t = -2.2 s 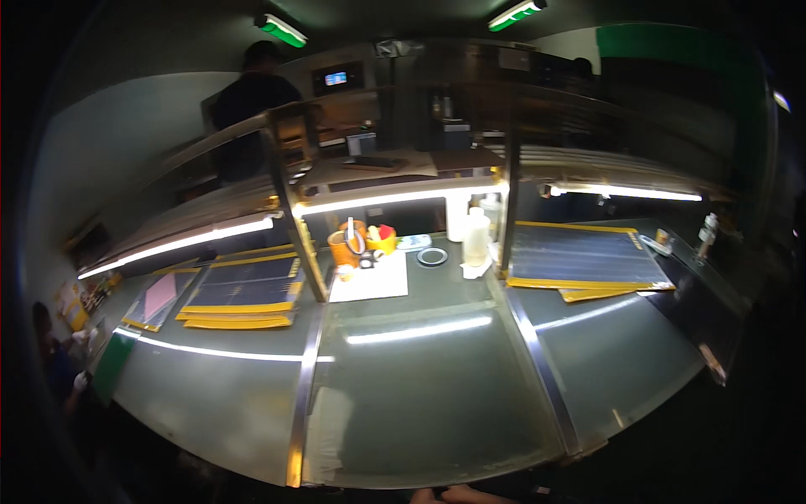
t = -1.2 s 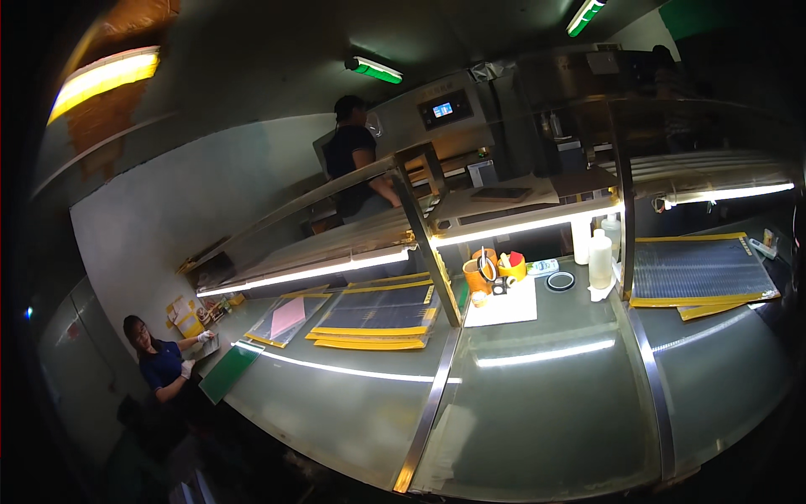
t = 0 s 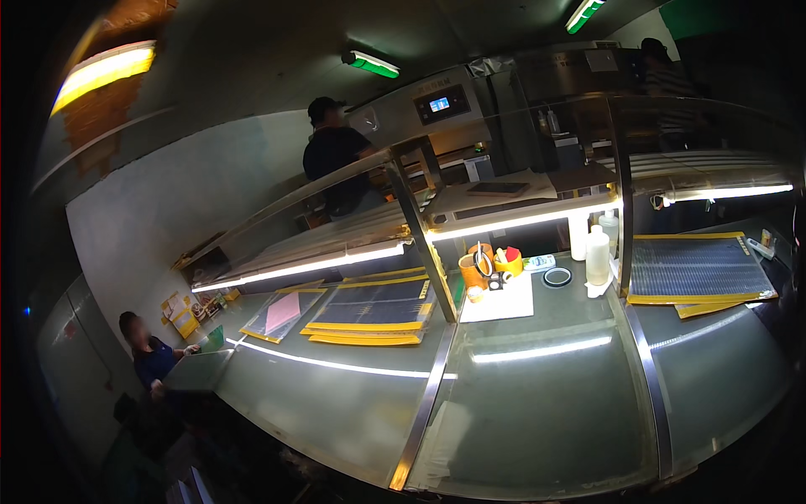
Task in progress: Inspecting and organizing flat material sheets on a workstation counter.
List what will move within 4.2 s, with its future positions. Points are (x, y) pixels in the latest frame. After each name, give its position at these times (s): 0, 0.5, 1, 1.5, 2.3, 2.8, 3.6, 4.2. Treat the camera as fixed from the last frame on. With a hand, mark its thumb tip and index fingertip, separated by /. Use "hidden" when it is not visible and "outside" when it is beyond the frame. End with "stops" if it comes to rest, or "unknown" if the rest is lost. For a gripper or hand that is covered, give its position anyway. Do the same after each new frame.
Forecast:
left hand: outside/(539, 503) outside outside outside/(529, 502) outside/(532, 503) outside/(536, 502) (530, 501)/(527, 495) (532, 502)/(529, 502)
right hand: outside outside outside outside/(529, 503) (529, 501)/(532, 496) (530, 501)/(532, 496) (531, 498)/(535, 486) (532, 496)/(532, 492)

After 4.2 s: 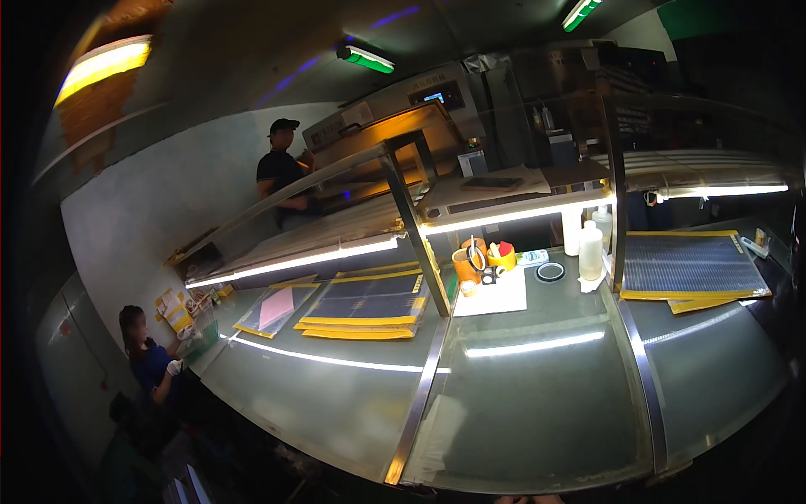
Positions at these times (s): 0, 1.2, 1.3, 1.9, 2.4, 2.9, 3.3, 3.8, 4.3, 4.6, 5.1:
right hand: (526, 491)/(526, 487) (529, 493)/(530, 488) (528, 494)/(529, 489) (512, 502)/(516, 493) stops

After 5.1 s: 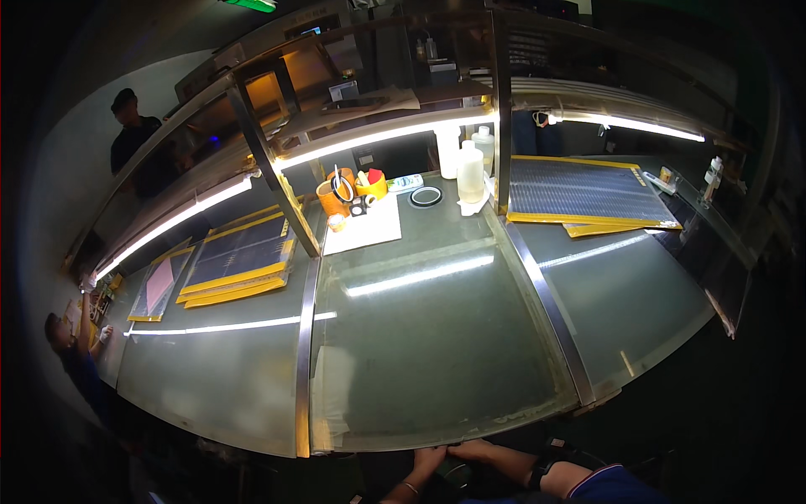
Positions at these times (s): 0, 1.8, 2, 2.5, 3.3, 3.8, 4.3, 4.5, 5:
right hand: (445, 449)/(444, 438) (459, 444)/(461, 442) (455, 445)/(458, 443) (456, 450)/(457, 444) (455, 448)/(458, 444) (453, 449)/(455, 446) (451, 448)/(447, 440) stops

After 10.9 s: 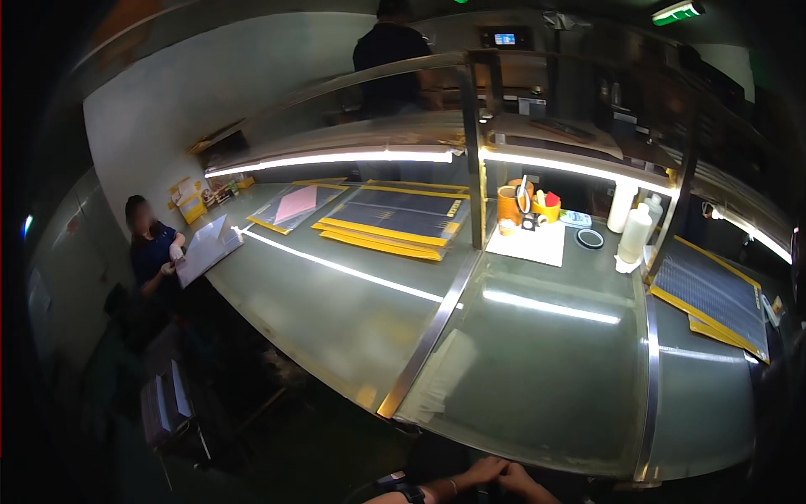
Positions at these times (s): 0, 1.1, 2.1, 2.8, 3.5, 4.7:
left hand: (506, 460)/(504, 462) (511, 457)/(512, 458) (523, 456)/(514, 458) (521, 459)/(514, 465) (514, 453)/(508, 462) (540, 461)/(539, 453)
right hand: (489, 476)/(489, 470) (503, 467)/(500, 463) (504, 462)/(507, 462) (502, 470)/(506, 468) (498, 467)/(501, 464) (508, 469)/(510, 465)

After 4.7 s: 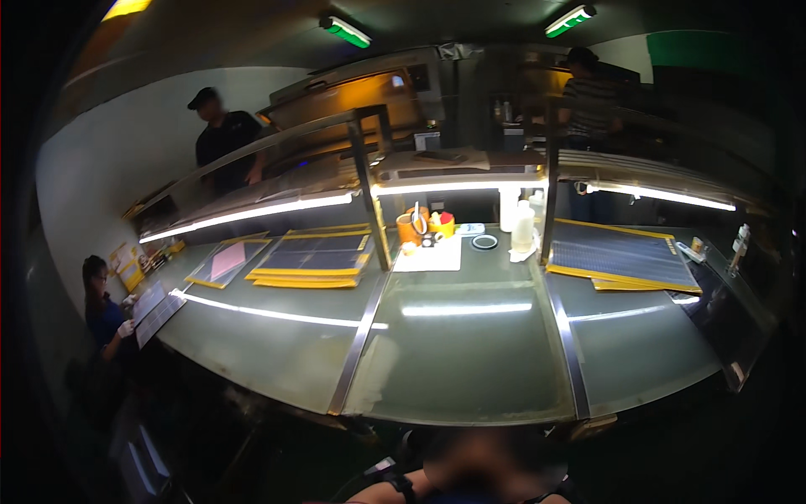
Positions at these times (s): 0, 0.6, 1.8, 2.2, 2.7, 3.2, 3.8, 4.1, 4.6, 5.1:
flat grey-brown sheet: (309, 174) (309, 174) (309, 174) (309, 174) (309, 174) (309, 174) (309, 174) (307, 180) (297, 188) (284, 197)
left hand: (493, 437)/(492, 433) (483, 438)/(484, 433) (422, 450)/(424, 443) (434, 453)/(436, 447) (415, 470)/(427, 450) (394, 327)/(399, 318) (293, 196)/(287, 179) (319, 169)/(311, 173) (320, 185)/(303, 196) (295, 210)/(302, 206)
right hand: (471, 457)/(473, 454) (470, 446)/(467, 444) (420, 455)/(413, 451) (437, 470)/(433, 463) (527, 422)/(528, 405) (620, 404)/(616, 398) (571, 393)/(573, 387) stops

